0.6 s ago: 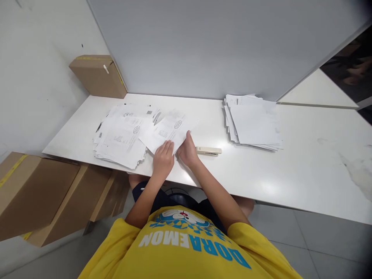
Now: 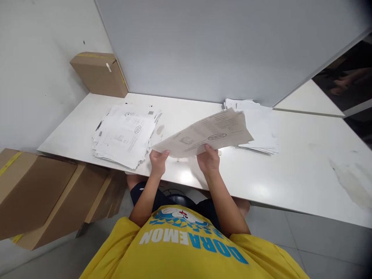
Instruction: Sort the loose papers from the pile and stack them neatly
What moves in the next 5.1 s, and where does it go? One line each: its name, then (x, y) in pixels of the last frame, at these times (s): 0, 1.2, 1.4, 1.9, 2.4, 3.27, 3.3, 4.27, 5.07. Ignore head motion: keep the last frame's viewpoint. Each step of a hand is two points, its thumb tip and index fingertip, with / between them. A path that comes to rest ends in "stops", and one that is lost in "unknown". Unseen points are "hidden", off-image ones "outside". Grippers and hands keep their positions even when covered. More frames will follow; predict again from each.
stamped white paper set: (203, 135) (195, 152) (195, 147) (249, 173) (247, 170) (240, 170) (240, 170) hidden (252, 121)
left hand: (169, 150)/(165, 138) (176, 151)/(170, 142) (176, 148)/(172, 141) (208, 154)/(209, 141) (210, 146)/(211, 142) (207, 146)/(211, 141) (207, 146)/(211, 141) (207, 148)/(210, 142) (134, 150)/(130, 144)
right hand: (202, 145)/(203, 134) (212, 162)/(210, 156) (212, 160)/(209, 156) (271, 180)/(269, 176) (269, 179)/(267, 175) (262, 177)/(260, 173) (262, 176)/(260, 172) unknown

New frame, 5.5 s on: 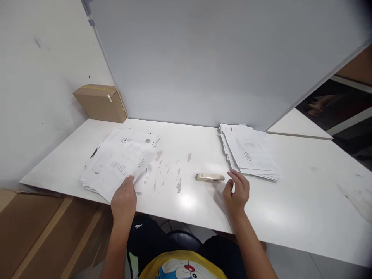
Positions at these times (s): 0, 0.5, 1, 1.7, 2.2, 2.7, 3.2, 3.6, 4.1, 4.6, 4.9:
stamped white paper set: (127, 167) (153, 174) (195, 201) (212, 199) (212, 196) (222, 205) (216, 225) (222, 237) (241, 222) (272, 204) (267, 202)
cream stapler: (210, 178) (210, 178) (210, 178) (210, 178) (210, 178) (210, 178) (210, 178) (210, 178) (210, 178) (217, 175) (214, 173)
left hand: (130, 185)/(133, 177) (143, 194)/(149, 184) (176, 221)/(183, 213) (182, 199)/(163, 178) (185, 196)/(178, 182) (189, 205)/(190, 202) (171, 192)/(181, 177) (179, 197)/(185, 197) (202, 195)/(197, 180) (221, 179)/(224, 163) (210, 174)/(217, 167)
right hand: (231, 181)/(228, 172) (200, 199)/(193, 193) unknown

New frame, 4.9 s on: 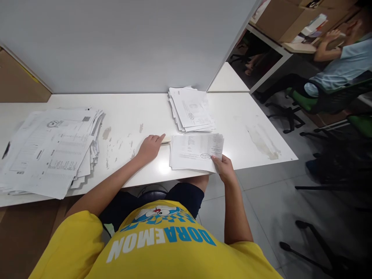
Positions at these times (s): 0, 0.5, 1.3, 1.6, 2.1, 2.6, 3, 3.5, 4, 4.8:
stamped white paper set: (196, 153) (191, 154) (190, 155) (190, 154) (210, 103) (192, 111) (190, 115) stops
white sheets with printed tables: (58, 160) (58, 160) (58, 160) (58, 160) (58, 160) (58, 160) (58, 160) (43, 155) (45, 157) (56, 173)
bundle of large printed sheets: (55, 130) (55, 130) (55, 130) (55, 130) (55, 130) (55, 130) (55, 130) (55, 130) (58, 137) (64, 147)
left hand: (159, 144)/(164, 135) (162, 145)/(165, 135) (160, 145)/(167, 136) (159, 145)/(167, 136) (160, 146)/(166, 136) (159, 146)/(166, 138) (116, 160)/(115, 144) (56, 168)/(56, 158) (67, 167)/(64, 158) (32, 151)/(28, 149)
right hand: (211, 155)/(209, 154) (207, 157)/(206, 156) (206, 157)/(205, 157) (208, 157)/(207, 156) (211, 119)/(211, 117) (196, 124)/(197, 119) (185, 147)/(185, 144) (175, 154)/(173, 152) (175, 156)/(172, 154) (83, 185)/(78, 171)

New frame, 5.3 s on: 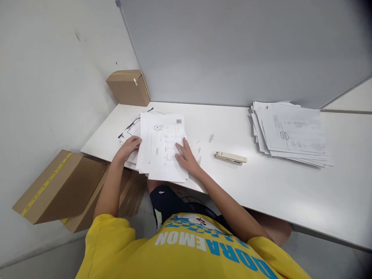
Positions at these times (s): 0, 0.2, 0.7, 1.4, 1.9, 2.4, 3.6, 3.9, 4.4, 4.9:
white sheets with printed tables: (169, 153) (173, 155) (173, 155) (177, 158) (194, 158) (257, 138) (146, 143) (105, 151) (144, 170) (188, 156)
bundle of large printed sheets: (159, 138) (160, 138) (165, 136) (169, 132) (199, 134) (305, 143) (232, 119) (161, 86) (162, 126) (162, 126)
left hand: (143, 140)/(140, 142) (145, 143)/(142, 145) (156, 145)/(155, 142) (158, 148)/(158, 142) (172, 144)/(173, 142) (157, 135)/(156, 127) (140, 160)/(138, 155) (141, 166)/(138, 150) (129, 170)/(137, 158) (167, 155)/(162, 150)
right hand: (175, 153)/(175, 143) (178, 151)/(180, 139) (180, 148)/(183, 135) (192, 143)/(190, 132) (215, 155)/(213, 148) (276, 157)/(292, 138) (240, 117)/(236, 107) (187, 89)/(175, 95) (186, 137)/(184, 132) (212, 162)/(206, 143)

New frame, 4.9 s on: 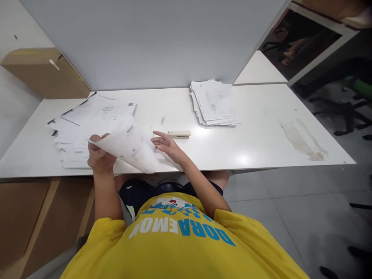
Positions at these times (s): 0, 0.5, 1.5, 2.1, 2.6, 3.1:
white sheets with printed tables: (129, 147) (153, 140) (194, 157) (211, 147) stops
left hand: (104, 153)/(101, 149) (132, 132)/(130, 130) (168, 150)/(166, 139) (182, 136)/(187, 129) stops
right hand: (157, 147)/(152, 131) (200, 146)/(184, 131) (214, 159)/(212, 156) (228, 151)/(227, 147) (227, 152)/(225, 149) (227, 149)/(225, 146)

